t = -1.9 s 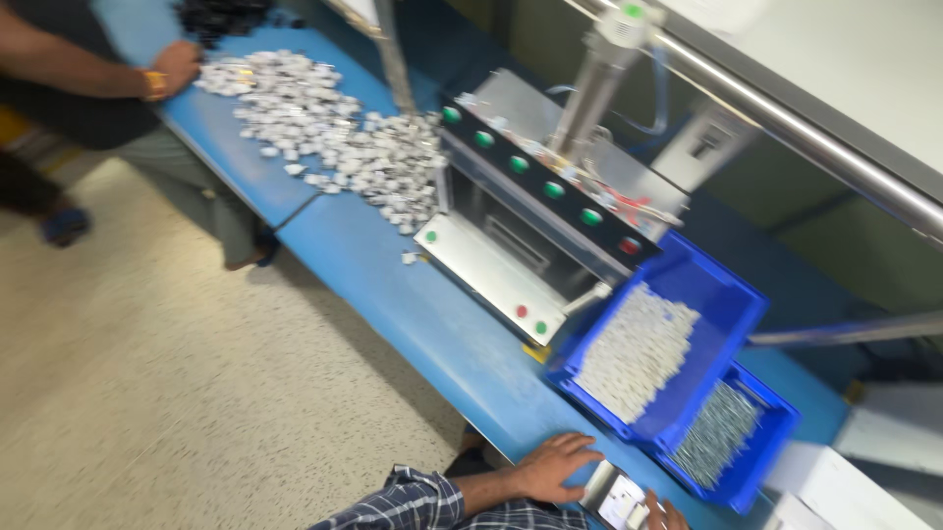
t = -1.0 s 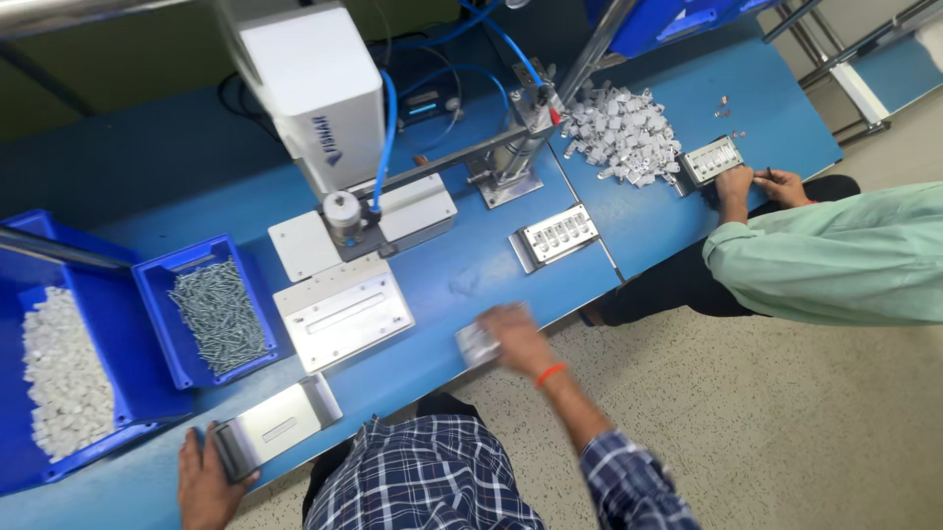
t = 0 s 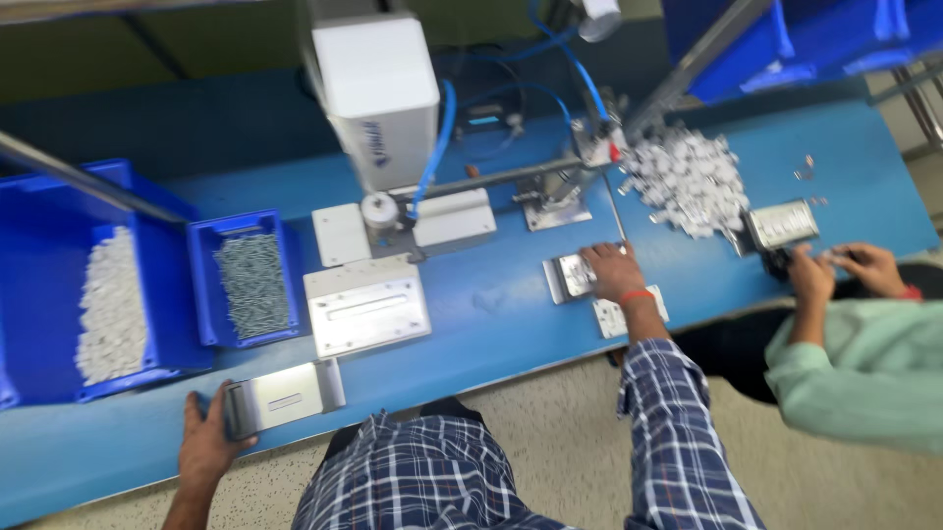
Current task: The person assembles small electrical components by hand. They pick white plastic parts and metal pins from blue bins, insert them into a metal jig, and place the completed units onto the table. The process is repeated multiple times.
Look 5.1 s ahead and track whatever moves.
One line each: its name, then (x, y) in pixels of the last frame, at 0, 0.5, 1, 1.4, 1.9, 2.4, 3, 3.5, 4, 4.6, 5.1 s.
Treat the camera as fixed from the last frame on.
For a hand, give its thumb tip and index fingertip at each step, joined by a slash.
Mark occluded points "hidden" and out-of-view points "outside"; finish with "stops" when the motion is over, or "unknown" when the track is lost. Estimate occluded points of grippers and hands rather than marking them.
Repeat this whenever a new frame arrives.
five-slot metal jig plate loaded with parts: (594, 271) (443, 318) (347, 327) (354, 326) (346, 322) stops
left hand: (258, 443)/(224, 381) (248, 467)/(212, 403) (249, 460)/(211, 398) (252, 457)/(213, 394) (245, 460)/(206, 397) (244, 451)/(207, 386) (237, 376)/(226, 358) (268, 298)/(259, 278) (244, 298)/(246, 289) (249, 287)/(248, 277) (237, 285)/(244, 283)
right hand: (596, 286)/(582, 253) (462, 345)/(439, 290) (360, 354)/(331, 304) (380, 317)/(388, 295) (410, 150)/(407, 126) (457, 162)/(452, 137) (425, 395)/(439, 346) (418, 401)/(441, 332) stops

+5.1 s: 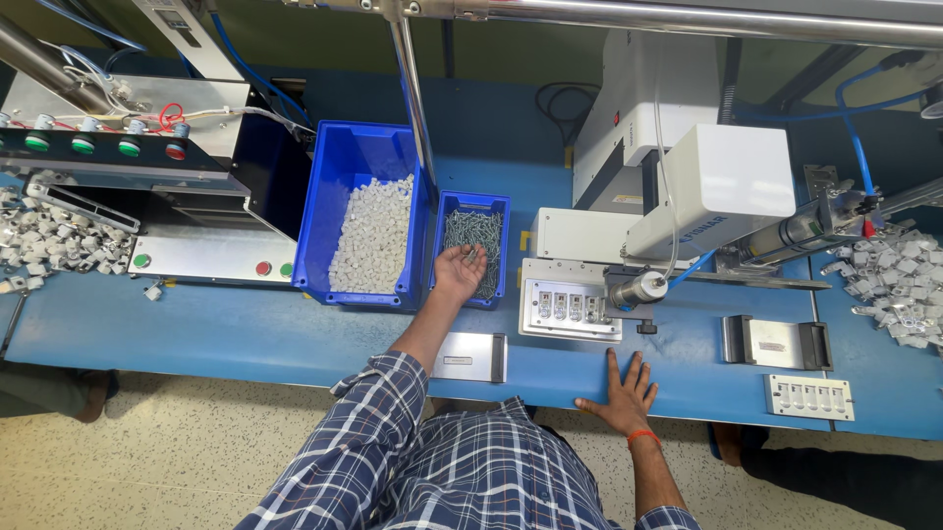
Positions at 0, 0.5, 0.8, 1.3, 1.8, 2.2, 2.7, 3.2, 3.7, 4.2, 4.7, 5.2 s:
handful of small metal pins: (470, 258) (475, 265) (478, 270) (472, 267) (477, 278) (482, 286) (488, 327) (489, 346) (485, 344) (481, 342) (482, 343) (478, 350)
left hand: (459, 247)/(466, 247) (484, 260)/(477, 264) (484, 267)/(473, 262) (481, 263)/(472, 262) (471, 262)/(474, 269) (474, 274)/(485, 267) (481, 313)/(500, 308) (486, 330)/(505, 326) (480, 323)/(498, 322) (473, 322)/(494, 315) (477, 324)/(495, 318) (475, 325)/(488, 322)

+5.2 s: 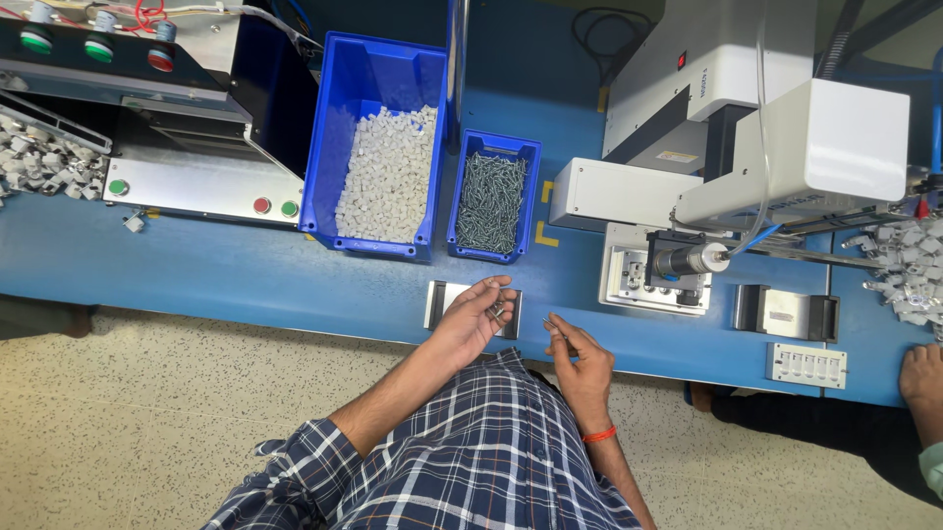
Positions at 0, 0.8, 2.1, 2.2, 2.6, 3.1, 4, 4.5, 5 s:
handful of small metal pins: (497, 311) (500, 307) (555, 348) (552, 346) (540, 333) (536, 335) (567, 329) (550, 323) (542, 321)
left hand: (495, 285)/(508, 281) (496, 279)/(510, 294) (548, 311)/(563, 328) (546, 308)/(561, 322) (544, 309)/(559, 307) (546, 304)/(561, 304) (582, 318)/(588, 326) (557, 307)/(571, 303) (552, 312)/(560, 306)
right hand: (553, 333)/(552, 315) (554, 348)/(559, 338) (689, 274)/(692, 264) (681, 273)/(683, 265) (670, 272)/(673, 267) (663, 271)/(666, 269) (606, 321)/(605, 305) (648, 282)/(650, 276) (639, 268)/(644, 262)

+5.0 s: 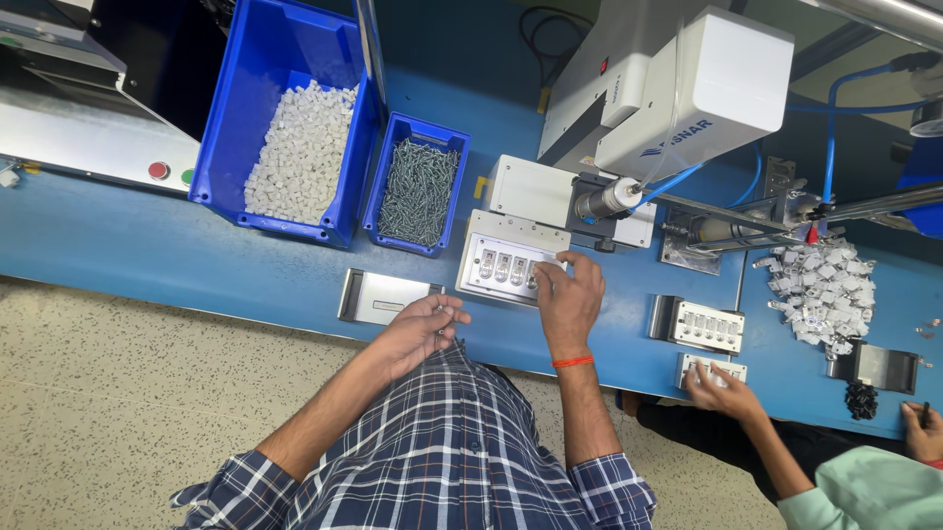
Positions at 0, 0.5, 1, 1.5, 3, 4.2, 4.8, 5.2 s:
left hand: (450, 310)/(461, 305) (451, 303)/(468, 302) (463, 302)/(483, 306) (462, 300)/(476, 312) (436, 295)/(462, 308) (443, 319)/(455, 303) (444, 316)/(450, 281) (447, 318)/(453, 277)
right hand: (537, 272)/(543, 266) (516, 296)/(549, 261) (468, 324)/(469, 314) (517, 289)/(519, 285) (528, 266)/(534, 263) (513, 269)/(517, 261) (464, 320)/(465, 299) (458, 323)/(457, 311)

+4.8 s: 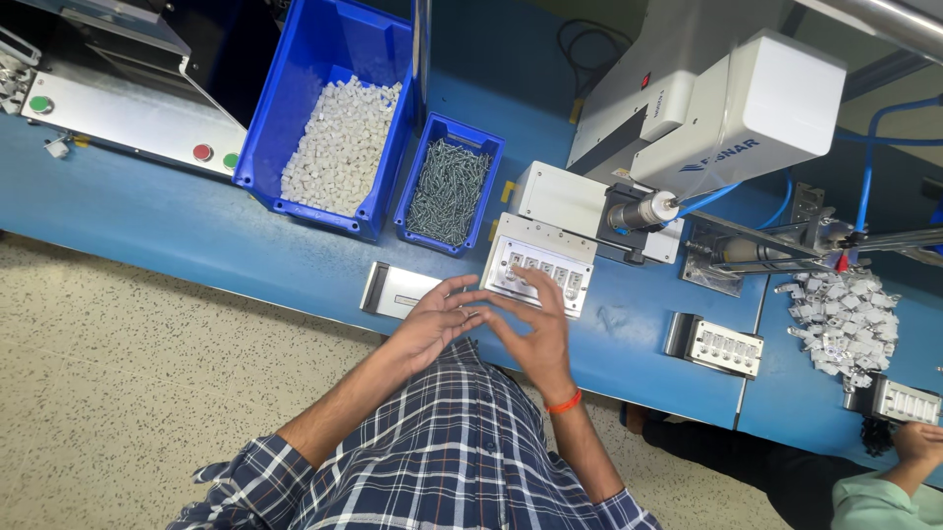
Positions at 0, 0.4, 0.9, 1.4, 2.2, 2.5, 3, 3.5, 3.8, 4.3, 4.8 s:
five-slot metal jig plate loaded with parts: (544, 274) (544, 274) (544, 274) (544, 274) (463, 285) (409, 296) stops
handful of small white plastic parts: hidden hidden hidden hidden hidden hidden hidden hidden (341, 166) (333, 175) (323, 176)
left hand: (468, 314)/(475, 281) (472, 316)/(480, 277) (448, 300)/(455, 275) (427, 279)/(434, 265) (355, 284)/(354, 267) (328, 301)/(329, 288) (316, 242)/(316, 234) (362, 182)/(344, 147) (341, 147)/(347, 143) (334, 155)/(346, 152) (310, 146)/(334, 151)
right hand: (489, 319)/(492, 298) (483, 321)/(483, 309) (526, 270)/(529, 264) (513, 268)/(516, 258) (459, 315)/(468, 262) (399, 322)/(407, 279) (392, 321)/(401, 273) (456, 331)/(462, 313) (459, 342)/(466, 327) (452, 338)/(457, 321) (464, 350)/(466, 333)

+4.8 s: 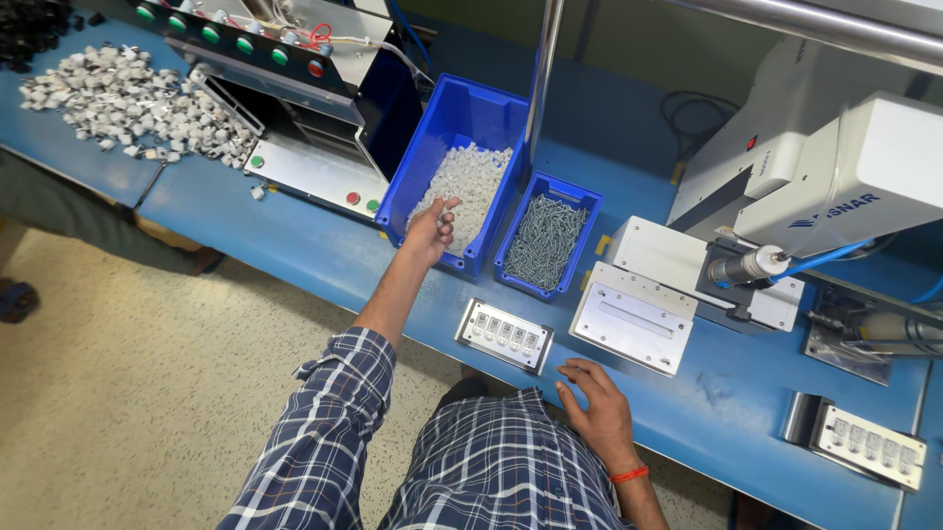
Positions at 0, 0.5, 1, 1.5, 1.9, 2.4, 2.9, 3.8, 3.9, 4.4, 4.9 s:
handful of small white plastic parts: (445, 221) (434, 239) (484, 321) (484, 332) (475, 330) (457, 328) (451, 332) (471, 336) (471, 336) (464, 338) (453, 336)
left hand: (439, 196)/(456, 201) (424, 211)/(449, 217) (481, 312)/(496, 310) (487, 328)/(508, 327) (477, 308)/(483, 318) (463, 317)/(476, 317) (464, 317)/(477, 315) (486, 336)/(489, 329) (487, 336)/(489, 330) (468, 319)/(481, 324) (465, 318)/(477, 321)
right hand: (558, 387)/(560, 371) (550, 382)/(551, 366) (493, 327)/(499, 310) (488, 336)/(492, 327) (529, 341)/(533, 332) (529, 341)/(533, 336) (532, 341)/(536, 340) (489, 333)/(489, 323) (489, 337)/(490, 326) (521, 340)/(524, 333) (516, 338)/(522, 333)

